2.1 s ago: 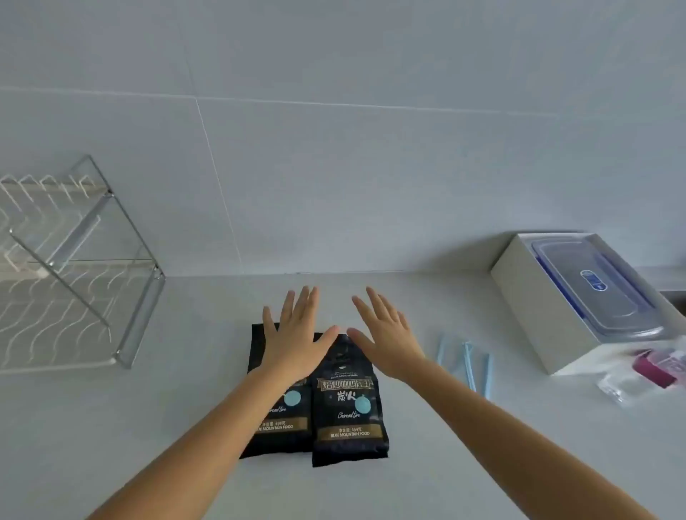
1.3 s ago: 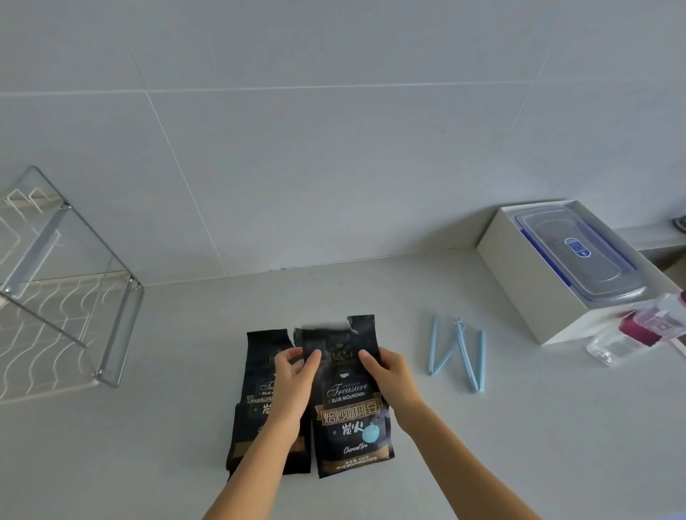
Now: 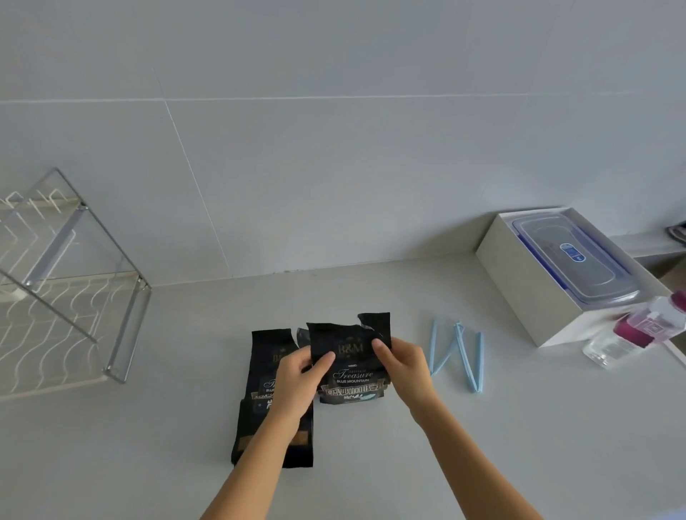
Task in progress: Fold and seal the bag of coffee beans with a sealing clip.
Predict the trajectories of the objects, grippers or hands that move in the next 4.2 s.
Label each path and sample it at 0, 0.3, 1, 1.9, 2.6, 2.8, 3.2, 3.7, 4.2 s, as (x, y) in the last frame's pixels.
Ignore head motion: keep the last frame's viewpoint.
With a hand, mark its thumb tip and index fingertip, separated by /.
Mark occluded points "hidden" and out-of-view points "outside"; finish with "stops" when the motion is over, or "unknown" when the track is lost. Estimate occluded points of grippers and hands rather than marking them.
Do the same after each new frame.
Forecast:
black coffee bean bag: (350, 368) (351, 367) (361, 376) (360, 373) (371, 391) (368, 384) (366, 384) (367, 387) (371, 407)
left hand: (332, 351)/(336, 349) (332, 353)/(337, 351) (351, 372)/(343, 358) (347, 378)/(337, 334) (359, 372)/(355, 371) (350, 360)/(350, 364) (340, 359)/(342, 371) (356, 362)/(350, 362) (358, 379)/(357, 377)
right hand: (373, 340)/(370, 360) (374, 336)/(379, 360) (358, 372)/(365, 363) (379, 375)/(401, 335) (389, 363)/(394, 368) (381, 345)/(384, 353) (379, 330)/(382, 349) (390, 332)/(384, 347) (424, 386)/(435, 363)

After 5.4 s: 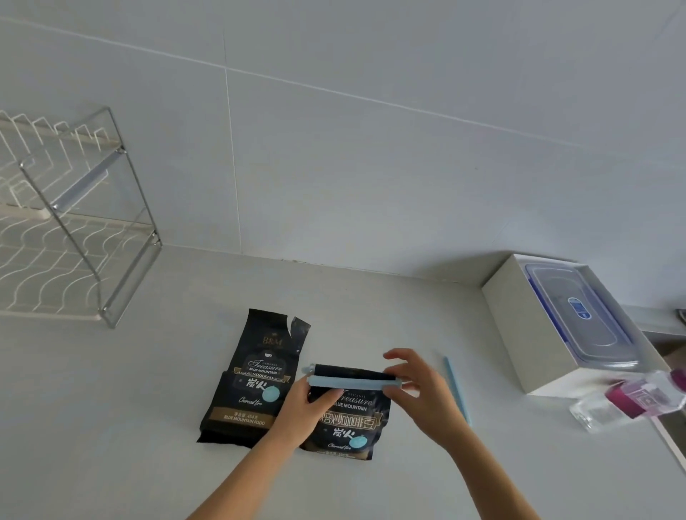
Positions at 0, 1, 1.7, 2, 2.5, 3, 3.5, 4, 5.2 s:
black coffee bean bag: (349, 416) (333, 427) (329, 423) (328, 424) (321, 426) (323, 426) (328, 432) (327, 432) (329, 413)
light blue sealing clip: (352, 383) (342, 384) (340, 388) (338, 389) (338, 398) (338, 394) (342, 402) (343, 406) (328, 388)
left hand: (344, 386)/(340, 377) (326, 399)/(327, 406) (305, 386)/(298, 384) (305, 389)/(298, 388) (310, 397)/(305, 395) (302, 402)/(309, 380) (315, 405)/(317, 385) (318, 406)/(320, 396) (311, 387)/(314, 368)
right hand: (386, 386)/(386, 362) (306, 379)/(309, 371) (306, 385)/(313, 378) (306, 385)/(311, 380) (304, 396)/(311, 390) (301, 393)/(312, 384) (310, 390)/(317, 391) (314, 397)/(319, 404) (358, 340)/(348, 348)

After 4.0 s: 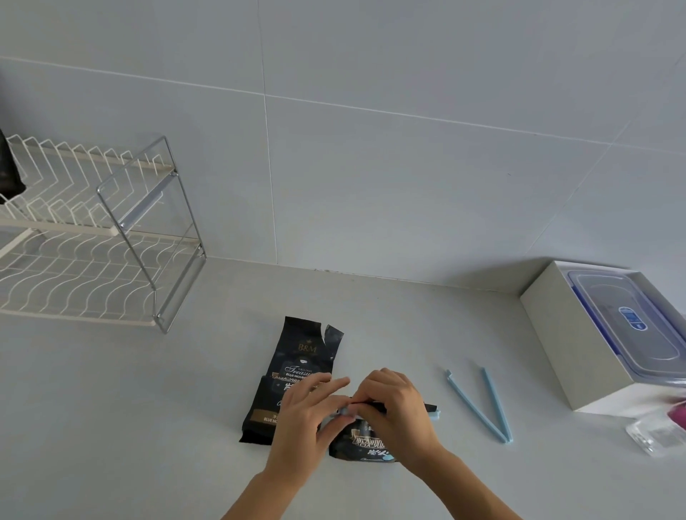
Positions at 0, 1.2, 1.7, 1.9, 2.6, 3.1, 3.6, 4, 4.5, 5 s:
black coffee bean bag: (362, 437) (364, 419) (383, 429) (386, 430) (384, 430) (388, 432) (360, 427) (358, 425) (357, 428) (361, 419)
light blue sealing clip: (377, 413) (363, 395) (353, 402) (351, 407) (346, 410) (350, 426) (359, 409) (360, 399) (358, 404) (361, 393)
left hand: (353, 411)/(354, 402) (346, 393)/(348, 374) (404, 397)/(404, 394) (397, 397)/(394, 398) (400, 403)/(402, 395) (402, 429)/(404, 427) (358, 401)/(356, 393) (356, 409)/(353, 406) (354, 400)/(351, 394) (339, 393)/(325, 373)
right hand: (349, 402)/(354, 409) (391, 347)/(381, 355) (406, 377)/(380, 392) (402, 378)/(380, 381) (392, 376)/(378, 379) (410, 396)/(394, 399) (388, 372)/(378, 392) (369, 402)/(379, 406) (369, 393)/(377, 400) (385, 410)/(392, 399)

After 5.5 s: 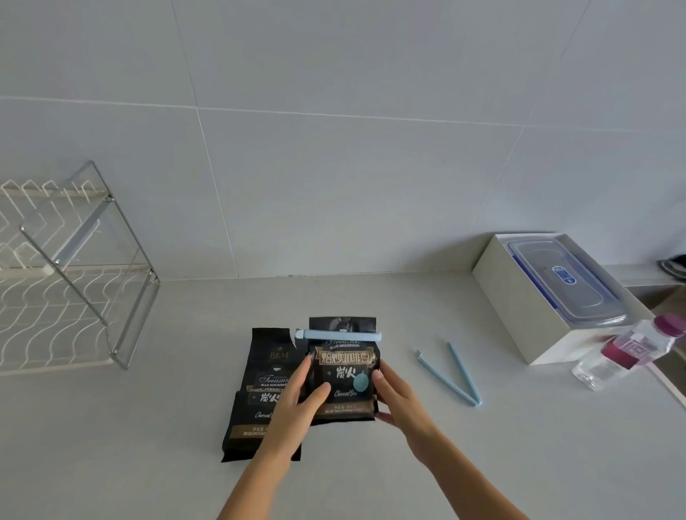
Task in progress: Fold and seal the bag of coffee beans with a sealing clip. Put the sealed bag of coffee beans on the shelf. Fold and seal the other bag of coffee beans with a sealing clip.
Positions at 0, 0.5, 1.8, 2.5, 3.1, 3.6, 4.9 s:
black coffee bean bag: (343, 372) (339, 290) outside outside outside outside outside
black coffee bean bag: (266, 392) (266, 392) (266, 392) (266, 392) (266, 392) (266, 392) (303, 420)
light blue sealing clip: (339, 336) (332, 253) outside outside outside outside outside
left hand: (332, 383)/(314, 351) (348, 314)/(312, 276) outside outside outside (24, 274)/outside (284, 395)/(282, 405)
right hand: (371, 372)/(360, 359) (409, 290)/(385, 266) outside outside outside (64, 256)/(70, 225) (327, 406)/(322, 404)

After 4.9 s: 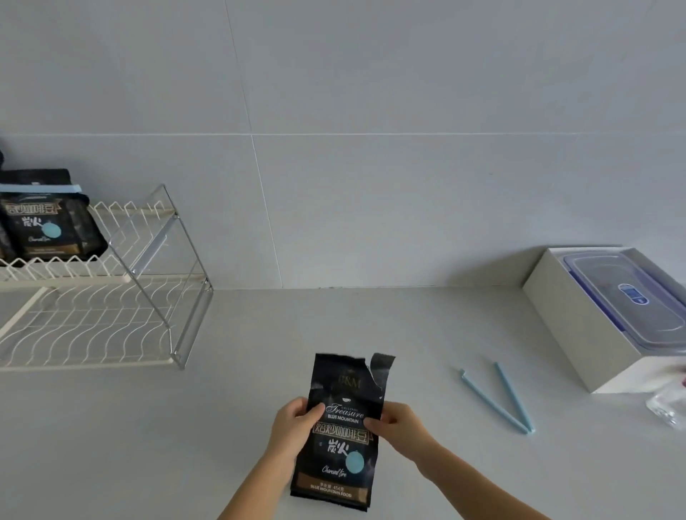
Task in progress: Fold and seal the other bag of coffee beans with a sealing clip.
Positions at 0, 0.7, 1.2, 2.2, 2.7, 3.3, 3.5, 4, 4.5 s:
black coffee bean bag: (342, 431) (364, 400) (355, 410) (357, 389) (364, 397) (366, 409) (365, 403) (362, 407) (362, 417)
left hand: (324, 404)/(322, 414) (339, 382)/(341, 381) (345, 415)/(342, 408) (334, 390)/(332, 396) (341, 396)/(344, 389) (351, 420)/(348, 400) (345, 416)/(333, 377) (348, 427)/(357, 388) (339, 428)/(345, 401)
right hand: (366, 418)/(361, 416) (394, 386)/(385, 383) (368, 415)/(367, 404) (371, 387)/(370, 380) (382, 406)/(382, 393) (387, 424)/(385, 402) (384, 416)/(381, 394) (379, 427)/(379, 414) (378, 419)/(377, 411)

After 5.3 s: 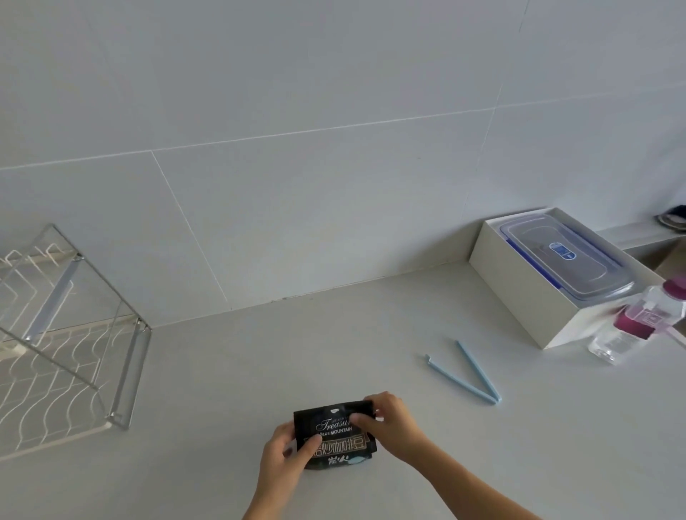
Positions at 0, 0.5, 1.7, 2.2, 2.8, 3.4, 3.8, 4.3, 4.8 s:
black coffee bean bag: (336, 435) (332, 430) (331, 439) (319, 455) (321, 454) (318, 447) (333, 439) (333, 437) (337, 432)
light blue sealing clip: (471, 376) (464, 372) (317, 416) (323, 417) (327, 418) (325, 415) (329, 416) (328, 416) (326, 404)
left hand: (319, 444)/(313, 428) (315, 428)/(308, 424) (315, 430)/(314, 423) (305, 439)/(314, 435) (314, 439)/(315, 439) (292, 411)/(310, 413) (292, 412)/(307, 414) (292, 416)/(295, 419) (323, 408)/(318, 385)
right hand: (350, 416)/(356, 424) (473, 381)/(476, 369) (319, 422)/(315, 396) (279, 426)/(285, 418) (281, 420)/(285, 416) (292, 415)/(300, 415) (349, 416)/(343, 413) (357, 412)/(358, 415) (357, 408)/(356, 410)

